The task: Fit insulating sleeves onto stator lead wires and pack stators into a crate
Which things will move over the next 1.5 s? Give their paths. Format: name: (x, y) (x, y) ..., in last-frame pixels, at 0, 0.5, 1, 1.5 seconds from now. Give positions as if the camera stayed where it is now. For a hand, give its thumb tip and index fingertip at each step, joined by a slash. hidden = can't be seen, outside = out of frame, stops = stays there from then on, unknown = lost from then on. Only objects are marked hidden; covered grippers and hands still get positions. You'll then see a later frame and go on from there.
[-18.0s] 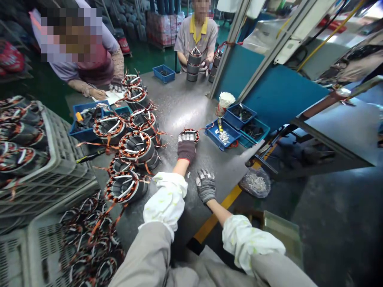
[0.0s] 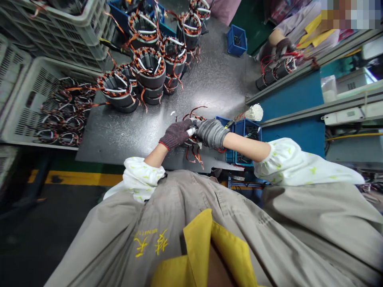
left hand: (193, 131)/(195, 125) (196, 130)/(197, 124) (181, 124)/(180, 119) (192, 124)/(192, 122)
right hand: (195, 133)/(195, 128) (198, 140)/(200, 136) (222, 123)/(212, 127) (198, 125)/(197, 124)

